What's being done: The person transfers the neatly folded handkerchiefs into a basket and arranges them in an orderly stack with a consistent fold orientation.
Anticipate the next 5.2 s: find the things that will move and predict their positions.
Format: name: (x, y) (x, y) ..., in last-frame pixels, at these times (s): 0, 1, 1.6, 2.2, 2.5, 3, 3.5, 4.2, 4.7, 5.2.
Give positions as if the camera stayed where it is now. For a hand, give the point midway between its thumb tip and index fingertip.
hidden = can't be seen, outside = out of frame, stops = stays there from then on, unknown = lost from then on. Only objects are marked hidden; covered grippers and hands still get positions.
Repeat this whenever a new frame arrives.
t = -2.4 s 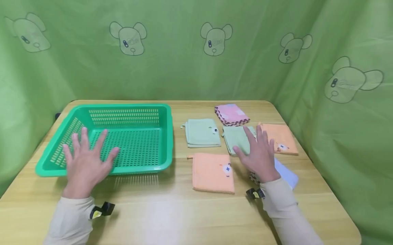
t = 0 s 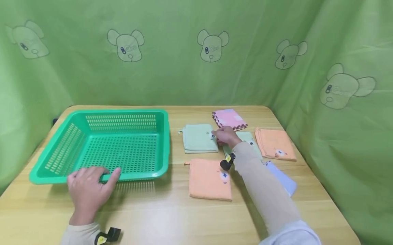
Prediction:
light green folded handkerchief: (200, 138) (200, 138) (199, 138) (197, 138) (197, 138) (196, 138) (196, 136) (197, 133) (195, 131) (195, 129)
right hand: (223, 134) (222, 135) (220, 134) (219, 134) (216, 134) (216, 135) (216, 129) (215, 124) (213, 121) (213, 118)

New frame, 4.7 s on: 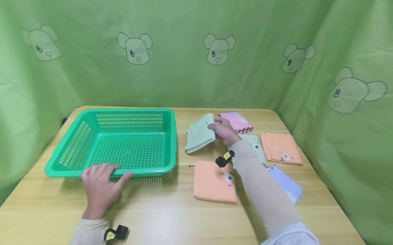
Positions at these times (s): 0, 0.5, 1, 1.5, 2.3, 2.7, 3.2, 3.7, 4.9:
light green folded handkerchief: (200, 133) (200, 131) (200, 129) (199, 127) (199, 124) (198, 121) (196, 120) (194, 116) (192, 109)
right hand: (218, 123) (218, 120) (218, 118) (216, 117) (217, 113) (216, 110) (214, 108) (213, 105) (211, 98)

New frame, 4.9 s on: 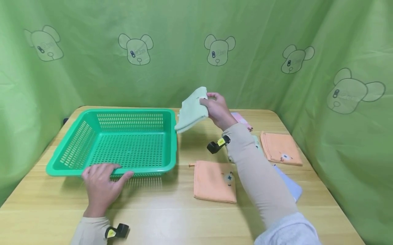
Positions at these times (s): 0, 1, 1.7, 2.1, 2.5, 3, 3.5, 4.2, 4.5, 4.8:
light green folded handkerchief: (192, 110) (186, 108) (178, 110) (174, 112) (172, 115) (167, 117) (162, 121) (158, 123) stops
right hand: (211, 98) (205, 96) (197, 99) (194, 100) (191, 103) (186, 105) (181, 108) (177, 109) (174, 109) (173, 110)

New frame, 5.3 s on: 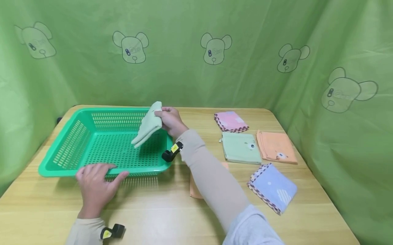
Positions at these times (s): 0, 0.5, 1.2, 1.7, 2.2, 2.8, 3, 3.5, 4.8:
light green folded handkerchief: (148, 125) (145, 126) (139, 127) (138, 128) (136, 130) (133, 134) (132, 135) (129, 133) (126, 147)
right hand: (166, 111) (162, 112) (159, 114) (156, 115) (154, 117) (152, 122) (151, 123) (147, 123) (144, 139)

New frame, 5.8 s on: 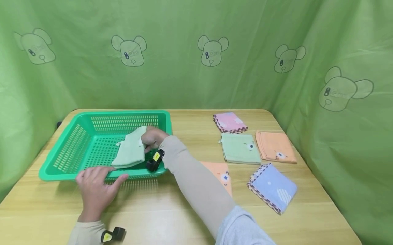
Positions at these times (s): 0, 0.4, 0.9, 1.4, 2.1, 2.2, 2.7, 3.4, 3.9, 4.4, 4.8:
right hand: (151, 143) (155, 139) (153, 136) (153, 135) (154, 135) (154, 134) (155, 133) (154, 129) (159, 121) (170, 115) (179, 112)

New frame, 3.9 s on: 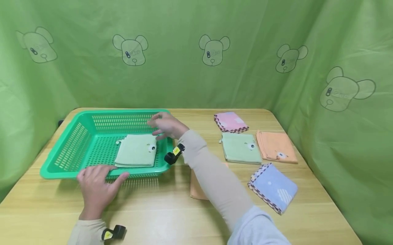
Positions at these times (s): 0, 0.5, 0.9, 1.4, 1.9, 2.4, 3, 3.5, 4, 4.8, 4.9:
right hand: (160, 121) (171, 114) (180, 111) (196, 111) (210, 114) (221, 117) (235, 121) (244, 125) (252, 128) (263, 132) (264, 133)

